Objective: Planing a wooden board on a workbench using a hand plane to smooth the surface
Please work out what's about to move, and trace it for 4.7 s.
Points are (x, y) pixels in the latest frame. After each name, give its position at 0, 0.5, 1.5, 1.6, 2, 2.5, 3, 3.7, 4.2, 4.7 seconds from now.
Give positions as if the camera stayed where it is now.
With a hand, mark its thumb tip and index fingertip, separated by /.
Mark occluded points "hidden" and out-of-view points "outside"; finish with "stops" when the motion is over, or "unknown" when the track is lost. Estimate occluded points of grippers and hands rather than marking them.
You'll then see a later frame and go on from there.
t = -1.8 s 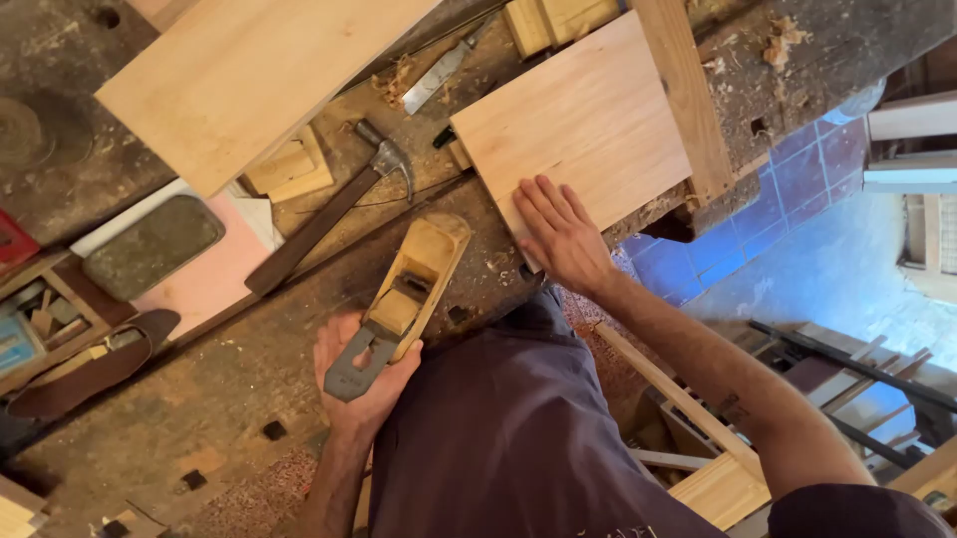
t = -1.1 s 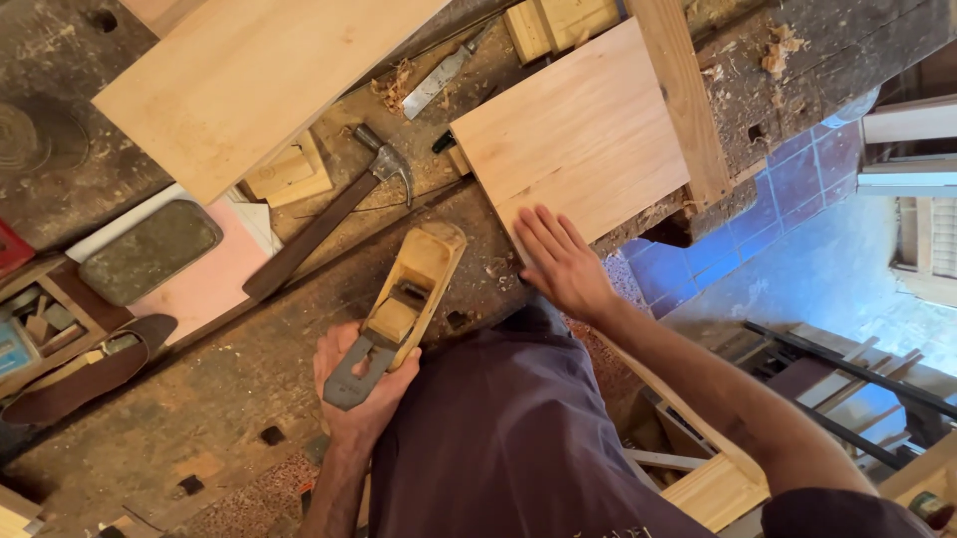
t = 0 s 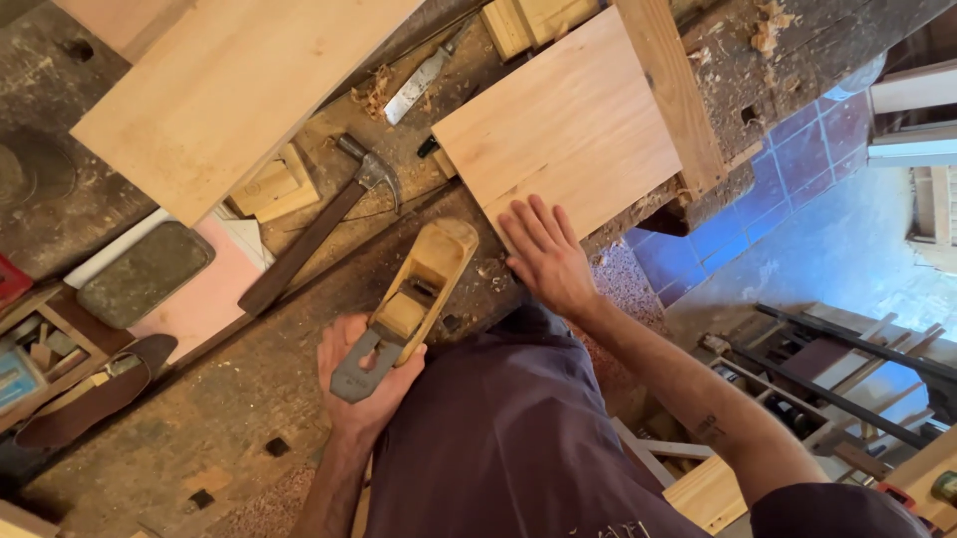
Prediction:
wooden hand plane: (410, 302) (422, 299) (682, 55) (679, 64) (585, 153) (475, 303) (481, 338) (501, 311) (390, 348) (376, 349)
left hand: (418, 349)/(379, 336) (428, 347)/(387, 309) (643, 48)/(650, 41) (686, 71)/(689, 42) (586, 179)/(572, 163) (468, 329)/(461, 317) (467, 347)/(466, 338) (498, 367)/(459, 330) (408, 392)/(377, 360) (394, 393)/(361, 372)
right hand: (506, 258)/(502, 214) (514, 235)/(506, 209) outside/(735, 1) outside/(758, 3) (626, 156)/(625, 135) (530, 300)/(534, 291) (549, 315)/(549, 314) (576, 335)/(565, 283) (495, 250)/(522, 182) (517, 168)/(561, 114)

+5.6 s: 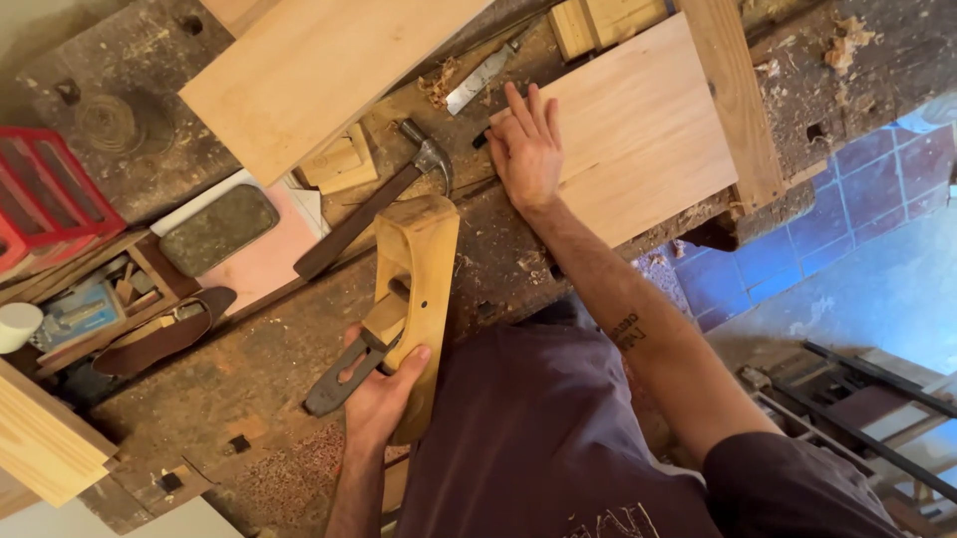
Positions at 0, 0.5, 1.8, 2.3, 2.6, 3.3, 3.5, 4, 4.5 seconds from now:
wooden hand plane: (408, 311) (422, 301) (444, 307) (440, 305) (433, 310) (431, 315) (428, 311) (384, 334) (352, 352)
square wooden board: (616, 138) (616, 138) (616, 138) (616, 138) (616, 138) (651, 180) (697, 253) (605, 183) (524, 198)
left hand: (422, 350)/(391, 332) (433, 336)/(403, 314) (455, 343)/(423, 325) (452, 345)/(420, 324) (443, 343)/(413, 325) (440, 349)/(408, 337) (436, 346)/(406, 328) (398, 364)/(369, 348) (373, 375)/(343, 364)
right hand: (487, 134)/(497, 136) (511, 242)/(521, 192) (556, 228)/(564, 184) (516, 283)/(520, 227) (591, 135)/(628, 70) (610, 123)/(643, 98) (638, 163)/(643, 122) (606, 40)/(581, 111) (515, 61)/(555, 106)

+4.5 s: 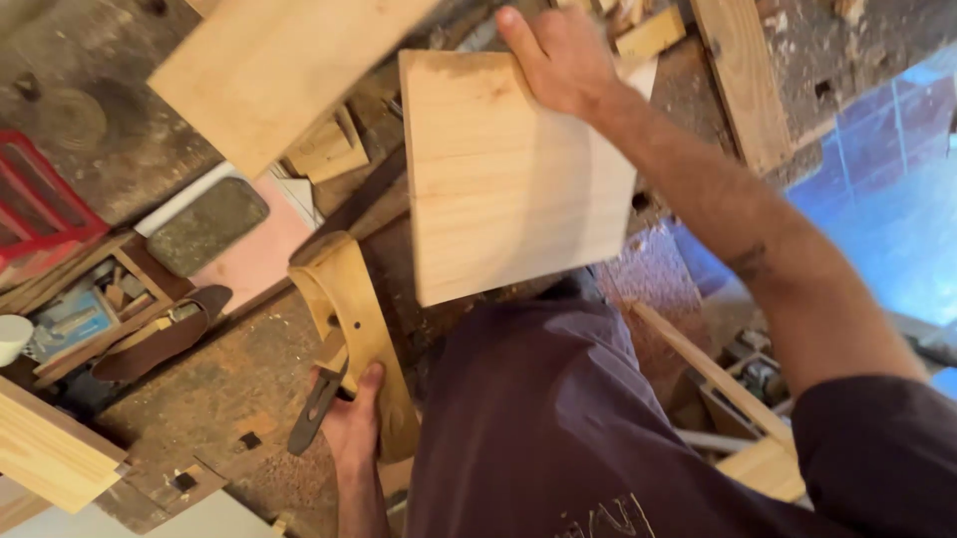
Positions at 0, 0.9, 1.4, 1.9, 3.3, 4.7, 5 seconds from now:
wooden hand plane: (351, 344) (392, 308) (379, 316) (377, 309) (421, 269) (510, 235) (554, 190)
square wooden board: (520, 172) (622, 182) (634, 156) (645, 132) (633, 128) (645, 129) (645, 129)
left hand: (375, 367)/(342, 357) (415, 334)/(376, 318) (404, 343)/(360, 324) (402, 336)/(364, 320) (440, 303)/(408, 279) (510, 249)/(484, 222) (539, 232)/(524, 178)
right hand: (505, 20)/(550, 70) (571, 81)/(609, 106) unknown

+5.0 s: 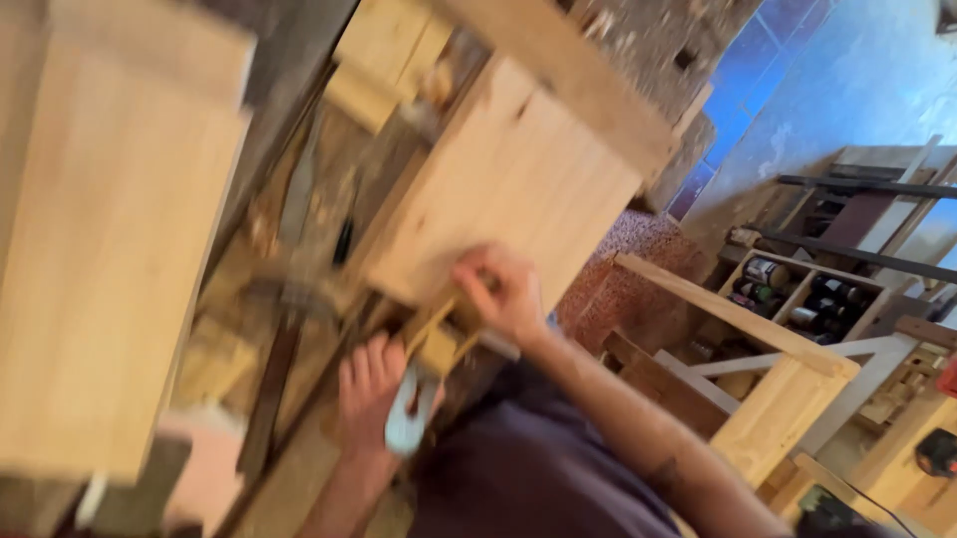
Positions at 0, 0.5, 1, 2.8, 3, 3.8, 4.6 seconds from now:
wooden hand plane: (431, 351) (632, 115) (407, 401) (479, 283) (647, 58) (442, 390) (491, 343)
left hand: (441, 385)/(399, 345) (624, 117)/(613, 113) (418, 417)/(377, 400) (489, 301)/(454, 274) (622, 62)/(620, 64) (441, 400)/(410, 378) (498, 372)/(465, 327)
right hand: (458, 271)/(462, 275) outside/(704, 26) (433, 311)/(433, 317) (525, 193)/(526, 195) outside (483, 299)/(484, 312) (559, 251)/(554, 261)

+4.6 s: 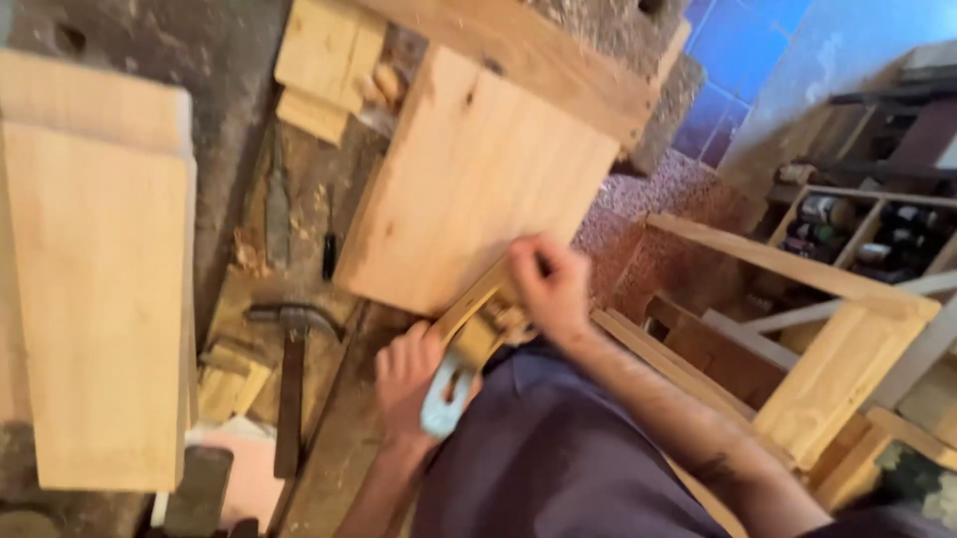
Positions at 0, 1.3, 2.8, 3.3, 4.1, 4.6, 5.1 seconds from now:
wooden hand plane: (467, 344) (494, 366) (601, 166) (469, 410) (557, 265) (462, 404) (586, 97)
left hand: (482, 370)/(444, 329) (493, 387)/(482, 375) (601, 190)/(579, 160) (473, 419)/(441, 400) (556, 299)/(525, 271) (471, 428)/(430, 397) (578, 120)/(557, 109)
right hand: (521, 244)/(518, 254) (542, 347)/(543, 327) (689, 48)/(672, 67) (501, 319)/(505, 330) (611, 170)/(605, 176) (484, 324)/(489, 324) outside

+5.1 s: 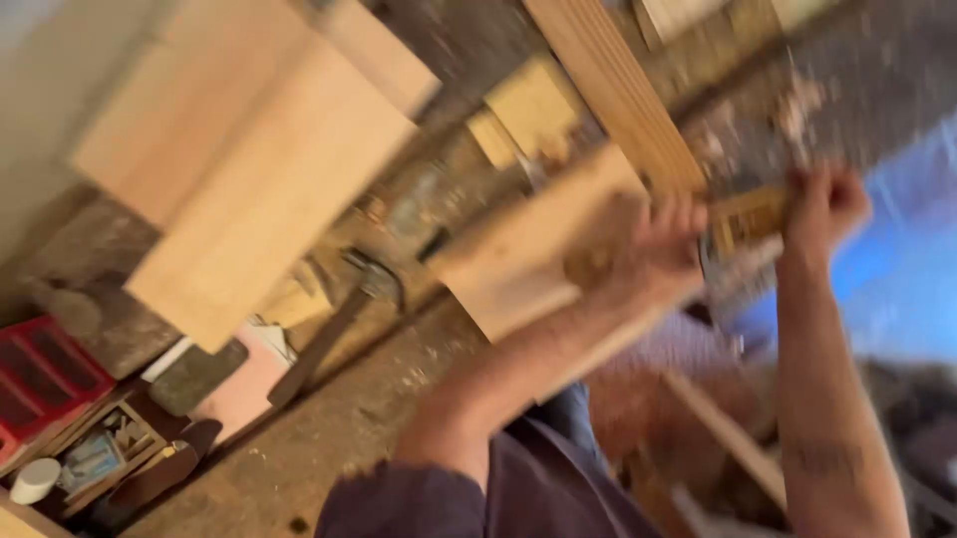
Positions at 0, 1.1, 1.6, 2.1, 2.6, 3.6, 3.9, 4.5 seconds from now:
wooden hand plane: (710, 235) (471, 418) (589, 323) (646, 297) (479, 378) (542, 377) (492, 448) (705, 429)
left hand: (701, 247)/(692, 231) (472, 445)/(444, 407) (582, 341)/(566, 307) (629, 326)/(618, 288) (477, 390)/(458, 363) (544, 386)/(536, 382) (478, 481)/(471, 461) (673, 515)/(659, 473)
right hand: (808, 168)/(799, 173) (534, 367)/(532, 352) (658, 266)/(653, 267) (733, 233)/(719, 243) (546, 317)/(540, 322) (585, 383)/(594, 366) (548, 447)/(546, 434) (740, 477)/(654, 382)

